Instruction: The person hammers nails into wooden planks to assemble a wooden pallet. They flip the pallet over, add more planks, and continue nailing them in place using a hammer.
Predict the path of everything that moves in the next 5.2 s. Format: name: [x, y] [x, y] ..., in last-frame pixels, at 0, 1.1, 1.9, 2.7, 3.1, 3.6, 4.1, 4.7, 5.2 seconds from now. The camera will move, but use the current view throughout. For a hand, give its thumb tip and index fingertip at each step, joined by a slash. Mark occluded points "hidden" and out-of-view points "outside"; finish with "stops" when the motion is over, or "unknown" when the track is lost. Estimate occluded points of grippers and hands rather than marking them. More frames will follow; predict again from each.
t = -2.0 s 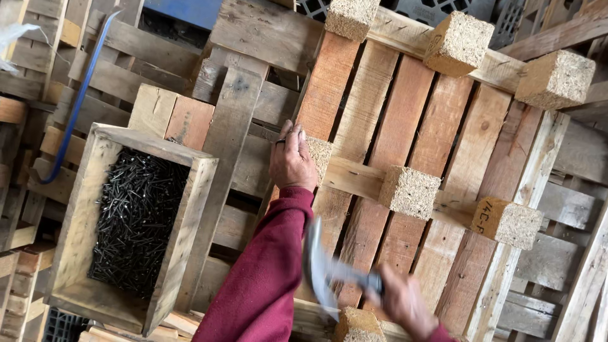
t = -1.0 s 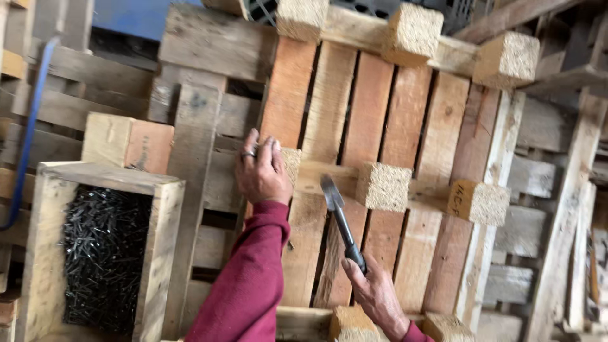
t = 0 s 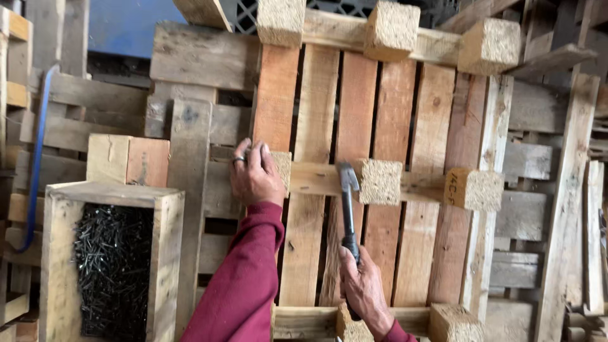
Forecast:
claw hammer with black grip: [349, 223] [406, 263] [414, 240] [411, 259] [490, 233] [428, 231] [442, 243] [458, 247] [454, 260]
left hand: [265, 147]/[262, 142] [308, 152]/[301, 140] [362, 153]/[352, 146] [355, 154]/[346, 143] [390, 168]/[382, 156] [374, 168]/[377, 155] [372, 165]/[369, 157] [373, 163]/[371, 157] [370, 159]/[370, 148]
right hand: [345, 255]/[345, 259] [421, 294]/[406, 295] [422, 248]/[413, 255] [430, 269]/[436, 266] [480, 265]/[462, 265] [432, 255]/[425, 263] [452, 278]/[458, 281] [474, 272]/[461, 283] [470, 312]/[466, 323]

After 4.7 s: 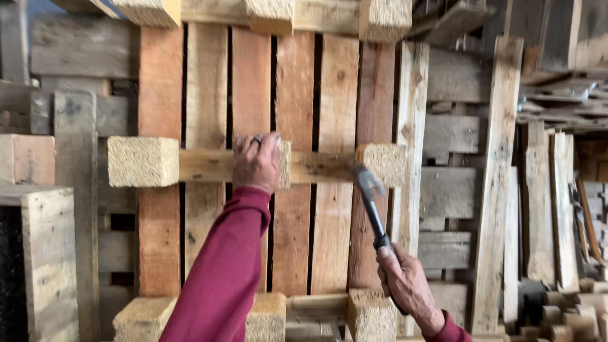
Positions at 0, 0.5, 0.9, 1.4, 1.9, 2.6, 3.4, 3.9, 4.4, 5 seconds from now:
claw hammer with black grip: [376, 226] [372, 240] outside outside outside outside outside outside outside outside
left hand: [279, 144]/[278, 137] [274, 139]/[274, 128] [291, 293]/[286, 277] [282, 286]/[275, 284] [279, 283]/[274, 286] [279, 280]/[274, 284] [278, 284]/[274, 278] [282, 277]/[277, 273] stops
right hand: [387, 251]/[381, 263] [384, 294]/[384, 305] outside outside outside outside outside outside outside outside

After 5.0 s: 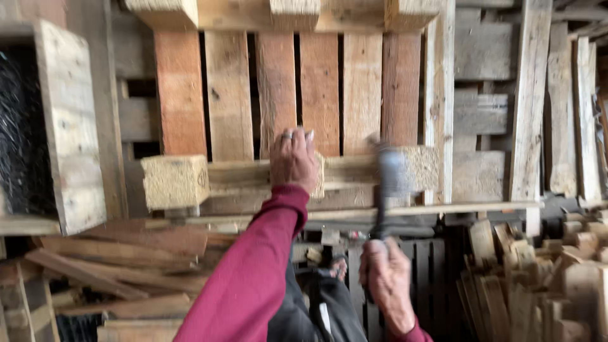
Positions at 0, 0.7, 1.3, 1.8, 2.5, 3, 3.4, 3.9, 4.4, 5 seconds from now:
claw hammer with black grip: [382, 214] [389, 238] [396, 226] [366, 226] [277, 302] [290, 293] [266, 281] [307, 233] [316, 227] [276, 230]
left hand: [309, 136]/[304, 136] [310, 136]/[305, 135] [314, 132]/[311, 137] [178, 144]/[170, 139] [179, 144]/[179, 144] [178, 143]/[179, 147] [172, 145]/[171, 144] [172, 146]/[172, 144] [168, 144]/[166, 142] [164, 151]/[163, 145]
right hand: [376, 244]/[366, 250] [373, 257]/[367, 264] [391, 246]/[381, 262] [353, 266]/[356, 264] [290, 299]/[299, 277] [290, 287]/[294, 264] [286, 293]/[292, 272] [301, 261]/[300, 251] [307, 240]/[308, 250] [284, 251]/[303, 236]

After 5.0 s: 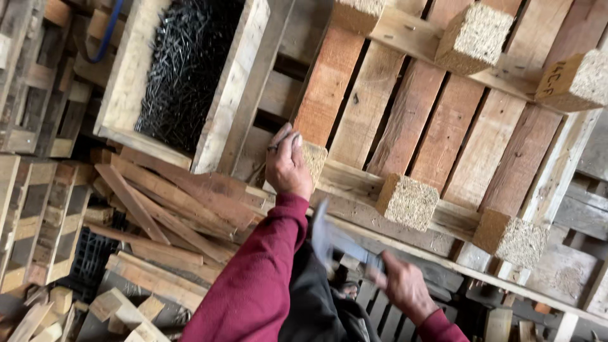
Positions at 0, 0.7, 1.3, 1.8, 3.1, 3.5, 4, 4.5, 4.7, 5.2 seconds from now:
claw hammer with black grip: [351, 249] [358, 234] [351, 227] [457, 127] [460, 108] stops
left hand: [296, 140]/[297, 134] [300, 134]/[298, 130] [302, 142]/[302, 134] [373, 178]/[371, 165] [420, 205]/[407, 168] [417, 214]/[397, 186] [406, 256]/[391, 245] [339, 286]/[327, 275] [298, 296]/[291, 286] [186, 264]/[175, 271]
right hand: [361, 274]/[377, 265] [367, 264]/[359, 280] [363, 256]/[365, 263] [506, 163]/[527, 146] [498, 222]/[499, 218] [500, 210]/[500, 206] [460, 184]/[458, 175] [344, 260]/[342, 253] [310, 277]/[313, 271] [214, 265]/[221, 258]

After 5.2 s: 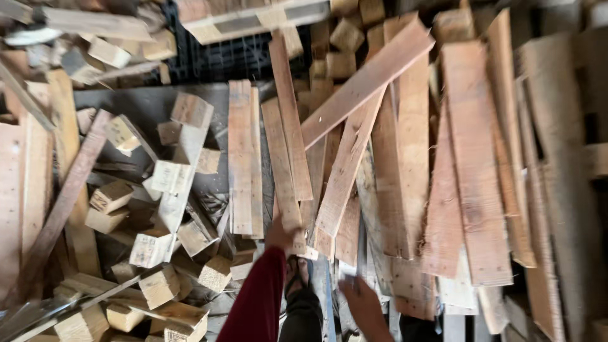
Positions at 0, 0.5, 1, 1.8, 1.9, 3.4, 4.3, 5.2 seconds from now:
pale wooden plank with nail holes: [351, 161] [348, 158] [352, 154] [394, 227] [415, 247] outside outside outside
reddish-brown wooden plank: [366, 84] [366, 84] [367, 79] [417, 237] [455, 279] hidden hidden hidden
orange-tan wooden plank: [291, 116] [293, 125] [317, 127] [396, 293] outside hidden outside outside
left hand: [307, 225]/[281, 208] [317, 123]/[276, 120] [327, 161]/[303, 129] [402, 240]/[404, 243] [426, 263]/[429, 266] unknown
right hand: [339, 277]/[342, 271] [331, 203]/[331, 199] [334, 217]/[332, 212] [436, 301]/[406, 284] outside/[439, 314] outside unknown

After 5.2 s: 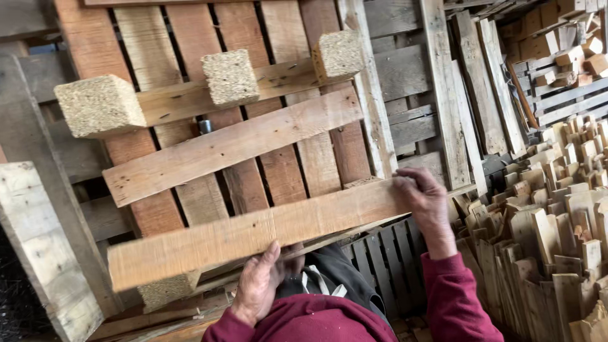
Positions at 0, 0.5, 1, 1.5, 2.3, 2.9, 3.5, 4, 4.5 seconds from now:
orange-tan wooden plank: [261, 233] [261, 237] [266, 246] [267, 243] [274, 229] [139, 269] stops
handful of dark nails: hidden hidden hidden hidden hidden outside [10, 287] outside outside
left hand: [272, 245]/[289, 250] [292, 257]/[282, 207] [276, 265]/[267, 223] [276, 263]/[269, 222] [290, 250]/[268, 207] outside outside outside outside
right hand: [395, 183]/[396, 170] [392, 205]/[385, 199] [383, 217]/[378, 212] [384, 216]/[379, 211] [373, 172]/[379, 164] [14, 288]/outside [29, 280]/[15, 280] outside outside

